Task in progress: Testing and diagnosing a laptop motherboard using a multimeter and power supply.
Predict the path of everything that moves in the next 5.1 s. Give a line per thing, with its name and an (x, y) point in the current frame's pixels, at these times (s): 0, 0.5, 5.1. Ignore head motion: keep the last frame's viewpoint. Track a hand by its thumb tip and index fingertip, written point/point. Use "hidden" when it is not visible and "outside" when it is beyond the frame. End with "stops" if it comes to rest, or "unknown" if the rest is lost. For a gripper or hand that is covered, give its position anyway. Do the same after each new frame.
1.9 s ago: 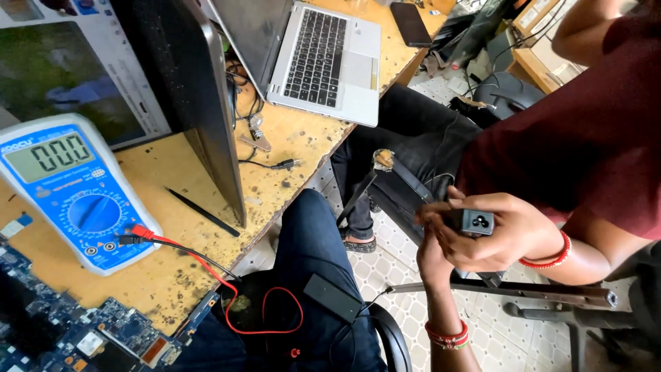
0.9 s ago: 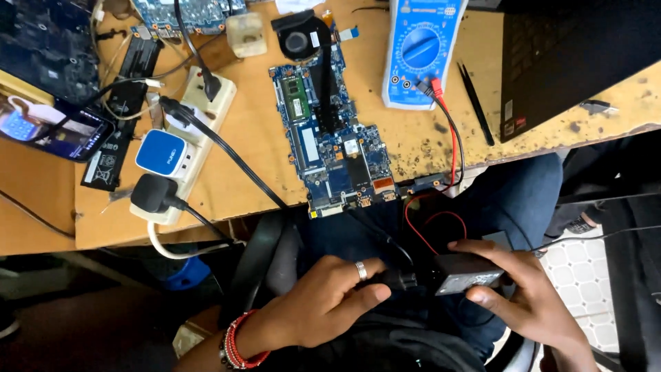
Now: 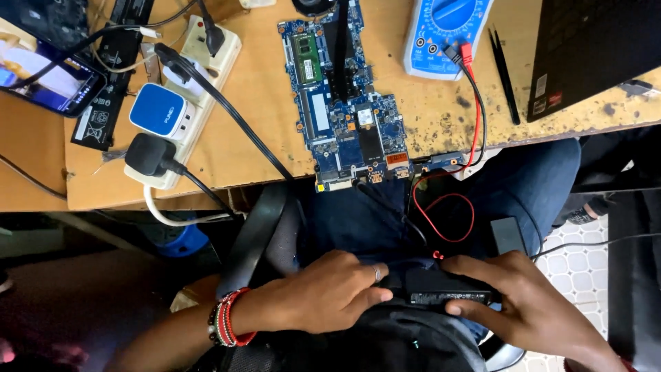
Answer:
black laptop power adapter brick: (451, 289) (426, 283) (252, 294)
black mains power cord: (279, 167) (279, 171) (266, 163)
thin black charger cable with barrel plug: hidden (552, 291) (290, 285)
left hand: (390, 292)/(380, 285) (391, 312)/(402, 244) (201, 291)/(203, 313)
right hand: (452, 309)/(442, 267) (425, 302)/(415, 272) (542, 277)/(518, 256)

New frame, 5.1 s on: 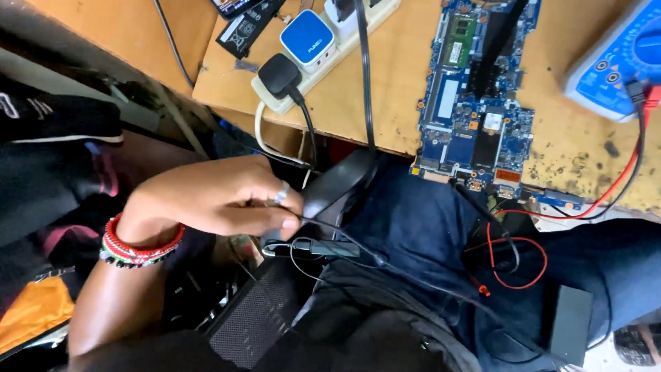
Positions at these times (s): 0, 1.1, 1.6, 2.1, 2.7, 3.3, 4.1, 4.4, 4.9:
blue laptop motherboard with fan: (480, 93) (480, 93) (480, 93) (480, 93) (480, 93) (480, 93) (484, 103) (490, 111) (481, 124)
thin black charger cable with barrel plug: (377, 258) (384, 241) hidden hidden outside outside hidden hidden hidden
left hand: (294, 225)/(286, 245) (336, 246)/(327, 211) (304, 280)/(310, 272) (480, 250)/(502, 213) (492, 309)/(490, 299) (455, 298)/(458, 295) (462, 197)/(494, 169) (435, 217)/(456, 183) (445, 230)/(414, 179)

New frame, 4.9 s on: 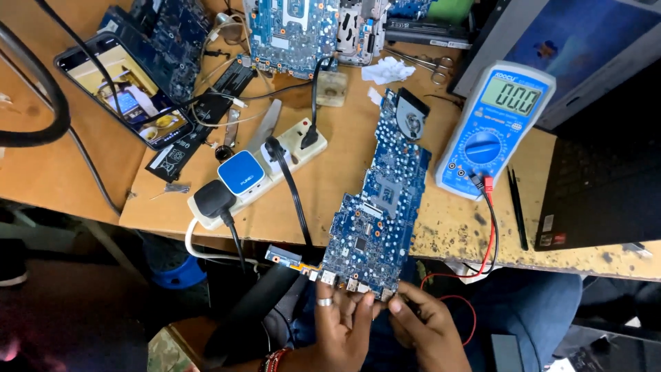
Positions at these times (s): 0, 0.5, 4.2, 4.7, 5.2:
blue laptop motherboard with fan: (380, 202) (392, 211) (389, 197) stops
left hand: (368, 301)/(335, 259) (362, 297)/(368, 286) (291, 351)/(300, 364) (261, 352)/(272, 345) outside
right hand: (392, 298)/(380, 297) (435, 292)/(417, 286) unknown

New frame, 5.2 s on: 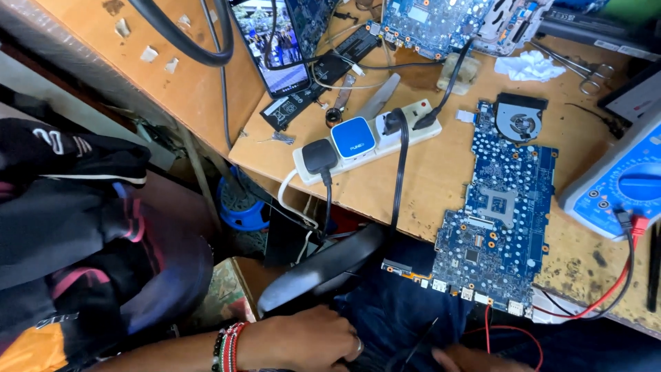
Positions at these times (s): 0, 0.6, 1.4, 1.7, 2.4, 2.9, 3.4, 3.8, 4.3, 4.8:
blue laptop motherboard with fan: (496, 212) (496, 212) (496, 212) (483, 204) (471, 211) (459, 215) (460, 214) (460, 213) (464, 213) (456, 215)
thin black charger cable with barrel plug: hidden hidden outside (541, 365) (513, 338) (497, 334) (498, 333) (502, 330) (504, 327) (499, 329)
left hand: (341, 368)/(328, 359) (306, 343)/(308, 344) (434, 340)/(436, 319) (471, 315)/(476, 332) (453, 305)/(457, 325) (447, 318)/(451, 334) (448, 316)/(451, 335) (450, 313)/(449, 332) (454, 313)/(455, 323) (442, 318)/(440, 329)
right hand: (435, 352)/(438, 363) (403, 318)/(417, 317) (557, 359)/(572, 333) (535, 354)/(533, 339) (504, 331)/(522, 324) (497, 330)/(512, 324) (496, 330)/(518, 311) (504, 329)/(512, 301) (506, 325)/(513, 300) (497, 325)/(511, 303)

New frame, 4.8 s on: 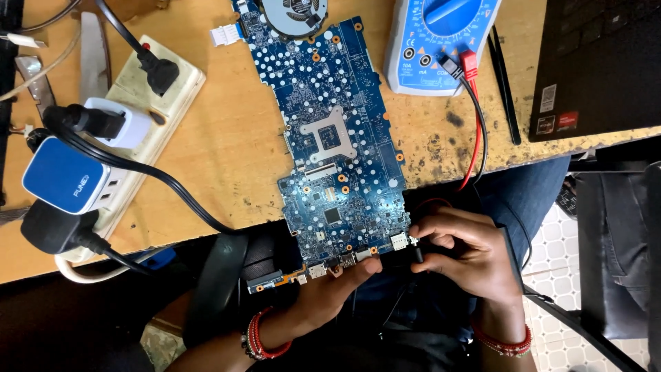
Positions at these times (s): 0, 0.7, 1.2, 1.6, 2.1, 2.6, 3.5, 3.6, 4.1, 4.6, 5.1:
red and black multimeter test leads: (464, 187) (464, 187) (464, 187) (464, 187) (464, 187) (464, 187) (464, 187) (464, 187) (485, 202) (506, 243) (518, 215)
left hand: (368, 265)/(377, 264) (369, 265)/(379, 263) (368, 274)/(372, 256) (374, 265)/(376, 278) (368, 284)/(373, 255) (374, 264)/(380, 264) (362, 261)/(379, 278) (363, 263)/(379, 278) (388, 270)/(395, 264) (428, 284)/(413, 218) (427, 259)/(396, 270)
right hand: (410, 266)/(414, 233) (410, 264)/(413, 232) (412, 267)/(414, 233) (411, 266)/(415, 234) (412, 268)/(414, 235) (409, 264)/(414, 231) (488, 208)/(495, 208) (485, 203)/(493, 200) (471, 207)/(460, 202) (519, 267)/(494, 247) (522, 234)/(507, 228)

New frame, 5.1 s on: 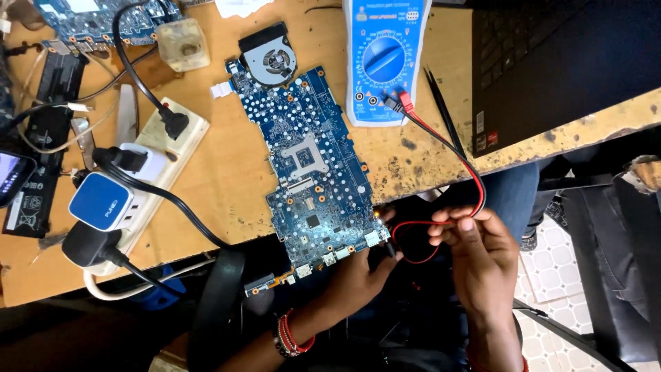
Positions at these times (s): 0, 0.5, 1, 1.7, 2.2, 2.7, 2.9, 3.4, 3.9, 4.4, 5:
red and black multimeter test leads: (473, 214) (507, 205) (530, 205) (532, 207) (526, 209) (492, 210) (474, 210) (462, 209) (462, 209) (499, 206) (493, 238)
left hand: (399, 259)/(375, 274) (394, 262)/(355, 279) (393, 264)/(355, 288) (389, 262)/(356, 288) (383, 271)/(362, 267) (397, 341)/(396, 315) (368, 357)/(380, 321) (367, 340)/(377, 310) (378, 333)/(387, 303) (454, 322)/(410, 226) (465, 287)/(473, 254)
right hand: (464, 222)/(452, 218) (503, 211)/(489, 207) (523, 209)/(518, 185) (515, 206)/(517, 186) (509, 206)/(519, 185) (482, 213)/(498, 193) (469, 213)/(487, 192) (452, 213)/(470, 190) (450, 213)/(450, 211) (487, 215)/(501, 186) (482, 234)/(479, 210)

